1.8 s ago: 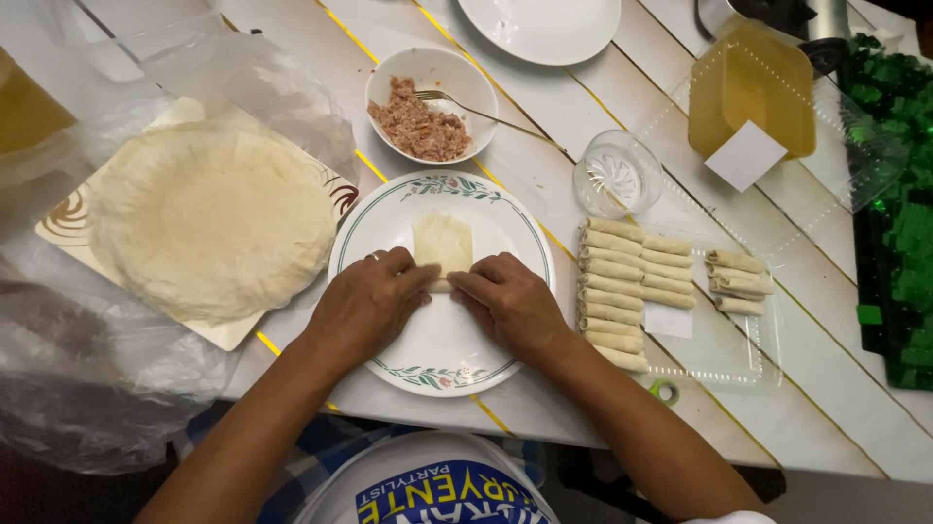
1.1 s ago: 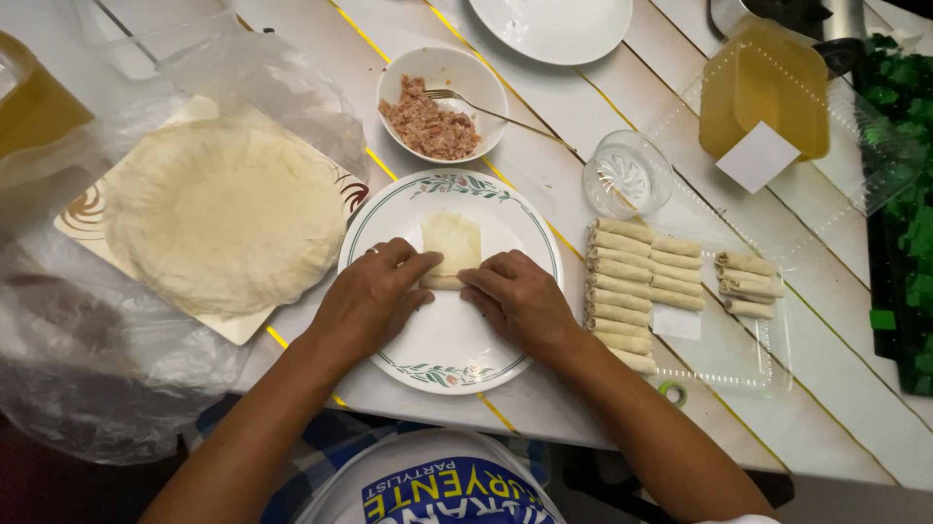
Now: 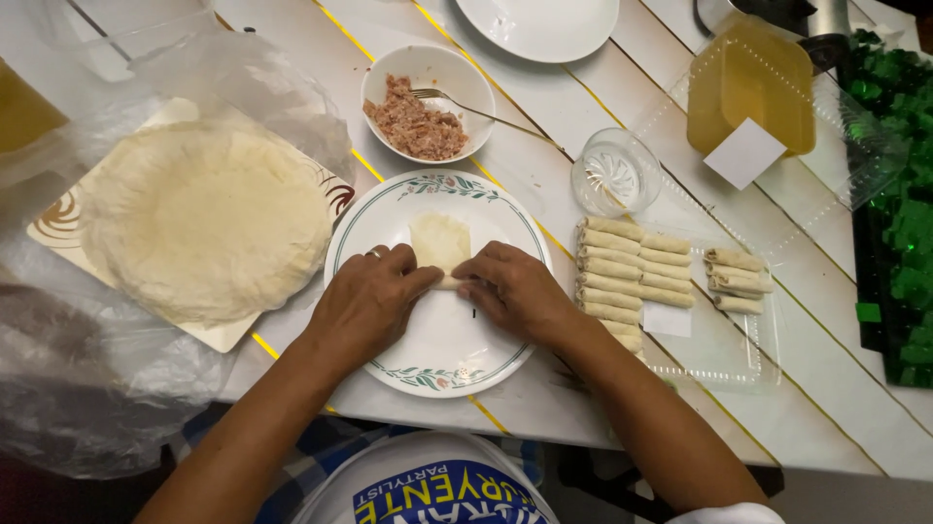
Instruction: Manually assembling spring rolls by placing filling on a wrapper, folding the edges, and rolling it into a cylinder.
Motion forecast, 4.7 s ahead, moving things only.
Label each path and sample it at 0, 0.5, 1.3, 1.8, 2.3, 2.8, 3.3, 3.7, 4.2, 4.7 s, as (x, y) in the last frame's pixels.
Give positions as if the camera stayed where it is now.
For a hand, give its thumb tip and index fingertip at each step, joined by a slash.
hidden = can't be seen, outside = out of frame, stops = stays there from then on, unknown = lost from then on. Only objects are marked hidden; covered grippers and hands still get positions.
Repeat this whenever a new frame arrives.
left hand: (421, 280)/(435, 276) (421, 279)/(432, 275) (421, 279)/(427, 271) (416, 276)/(422, 268) (417, 276)/(422, 269) (417, 287)/(423, 267) (414, 280)/(422, 275) (417, 283)/(421, 262) (416, 281)/(418, 276) (425, 279)/(426, 275)
right hand: (463, 285)/(457, 275) (464, 289)/(458, 274) (457, 281)/(453, 275) (459, 280)/(455, 265) (467, 279)/(464, 255) (462, 285)/(459, 280) (461, 278)/(456, 274) (463, 280)/(457, 276) (466, 288)/(464, 264) (462, 279)/(456, 275)

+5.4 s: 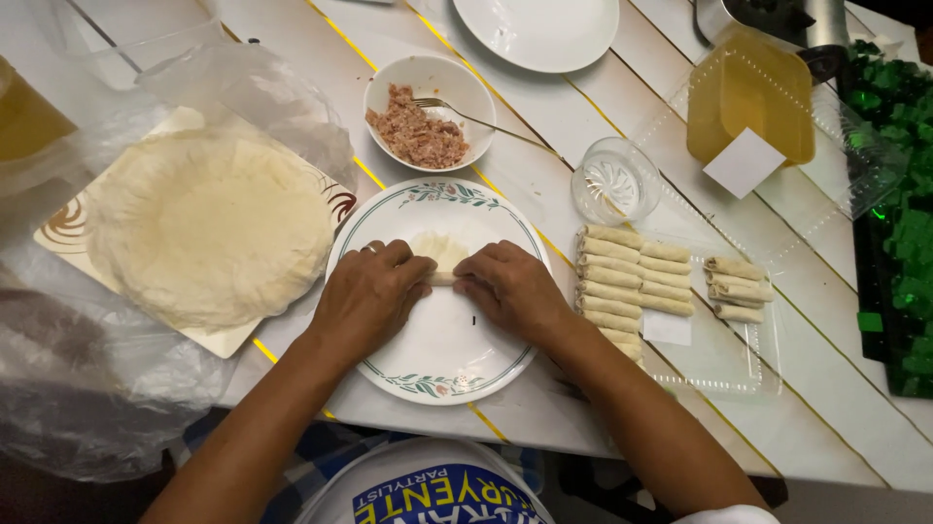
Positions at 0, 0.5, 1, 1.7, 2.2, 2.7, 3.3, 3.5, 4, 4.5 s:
spring roll wrapper with filling: (442, 265) (440, 266) (441, 266) (443, 261) (440, 258) (439, 255) (438, 250) (436, 247) stops
left hand: (420, 281)/(427, 274) (416, 279)/(421, 276) (415, 277)/(422, 269) (420, 270)/(429, 256) (418, 267)/(425, 261) (417, 265)/(424, 258) (415, 255)/(420, 253) (417, 251)/(421, 250) (424, 245)/(427, 242) (423, 244)/(424, 239)
right hand: (462, 282)/(459, 272) (458, 285)/(458, 277) (459, 284)/(458, 274) (461, 274)/(458, 267) (459, 275)/(456, 265) (457, 268)/(454, 258) (454, 257)/(451, 246) (454, 252)/(451, 246) (446, 251)/(446, 241) (445, 249)/(444, 234)

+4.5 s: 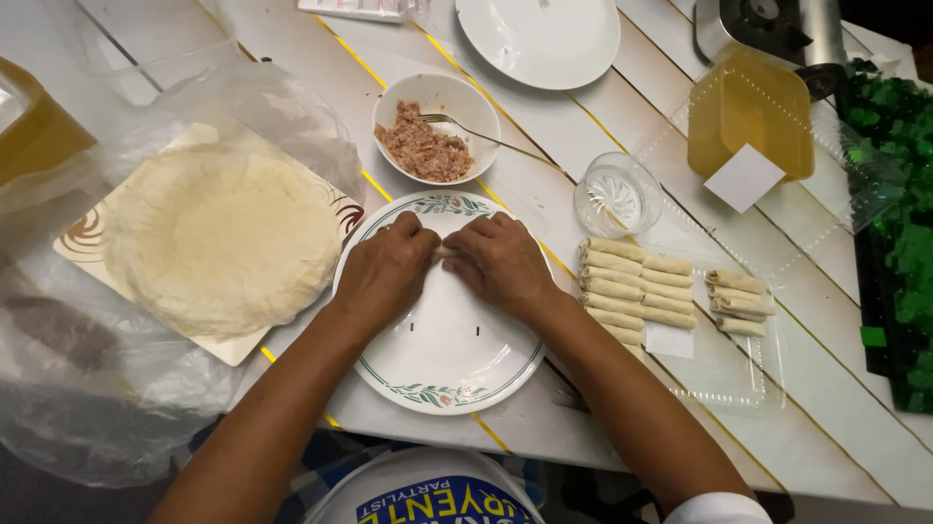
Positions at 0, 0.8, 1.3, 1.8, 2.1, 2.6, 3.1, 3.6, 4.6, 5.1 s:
spring roll wrapper with filling: (440, 253) (432, 286) (419, 299) (427, 310) (421, 313) (418, 323) (420, 326) (420, 327) (418, 336) (421, 337)
left hand: (428, 254)/(430, 250) (435, 296)/(443, 272) (414, 310)/(415, 289) (427, 325)/(427, 303) (417, 323)/(421, 303) (410, 331)/(421, 308) (411, 333)/(422, 311) (417, 349)/(408, 301) (435, 336)/(431, 327) (442, 340)/(438, 315)
right hand: (450, 259)/(450, 245) (450, 284)/(439, 270) (445, 307)/(450, 274) (454, 310)/(459, 298) (446, 310)/(449, 304) (433, 329)/(429, 307) (430, 338)/(424, 313) (439, 328)/(435, 310) (429, 352)/(437, 321) (441, 340)/(445, 322)

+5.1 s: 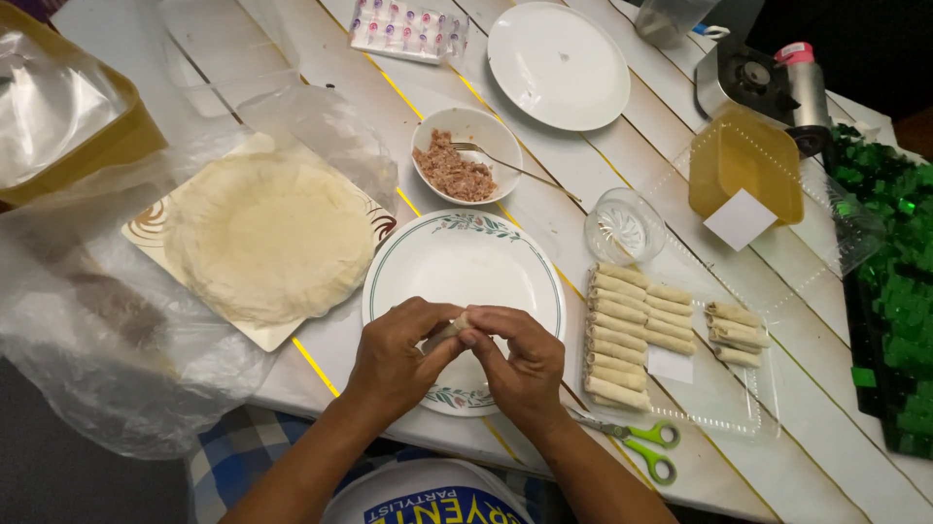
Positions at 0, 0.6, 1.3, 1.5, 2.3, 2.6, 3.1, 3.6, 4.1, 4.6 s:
spring roll wrapper with filling: (449, 330) (454, 331) (449, 334) (449, 334) (460, 338) (457, 342) (460, 340) (473, 324) (471, 321) (464, 318)
left hand: (468, 336)/(465, 313) (458, 334)/(467, 317) (457, 337)/(461, 318) (454, 337)/(458, 322) (463, 342)/(470, 317) (455, 357)/(455, 310) (458, 350)/(461, 319) (474, 347)/(474, 329) (473, 344)/(466, 313) (469, 329)/(470, 307)
right hand: (468, 334)/(473, 317) (471, 334)/(469, 327) (469, 337)/(472, 329) (467, 336)/(467, 331) (470, 347)/(469, 325) (479, 347)/(476, 328) (481, 343)/(480, 317) (494, 324)/(500, 284) (478, 328)/(498, 281) (481, 320)/(490, 281)

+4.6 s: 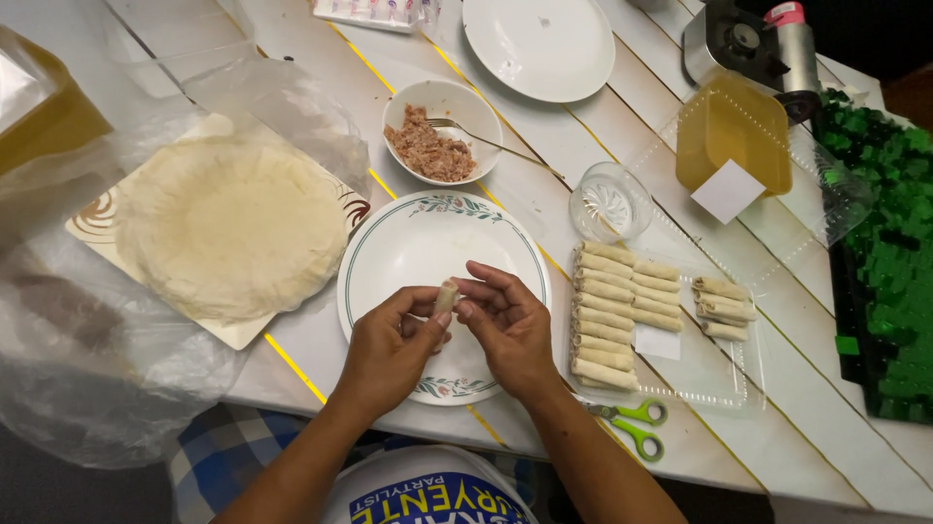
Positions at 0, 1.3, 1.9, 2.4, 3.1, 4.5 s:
spring roll wrapper with filling: (443, 306) (432, 307) (437, 302) (429, 307) (418, 307) (449, 344)
left hand: (449, 318)/(449, 294) (436, 315)/(434, 298) (442, 310)/(435, 290) (437, 318)/(431, 292) (433, 318)/(422, 300) (439, 353)/(448, 330)
right hand: (462, 308)/(470, 266) (613, 236)/(609, 231) (463, 301)/(459, 287) (444, 297)/(435, 286) (437, 339)/(437, 297) (455, 359)/(452, 335)

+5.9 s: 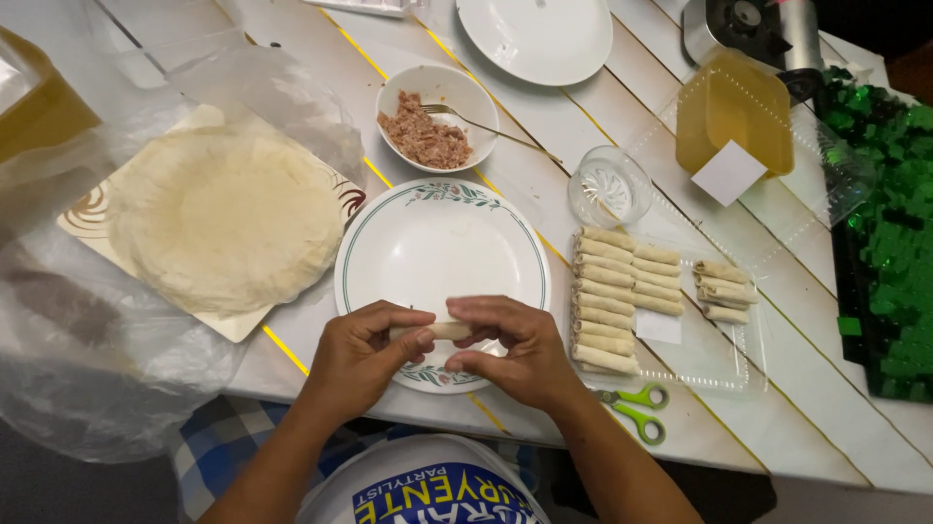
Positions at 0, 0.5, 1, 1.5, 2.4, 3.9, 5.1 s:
left hand: (427, 336)/(430, 317) (428, 330)/(433, 318) (422, 329)/(425, 318) (425, 333)/(429, 319) (442, 367)/(447, 323) (431, 348)/(431, 326) (432, 355)/(438, 327)

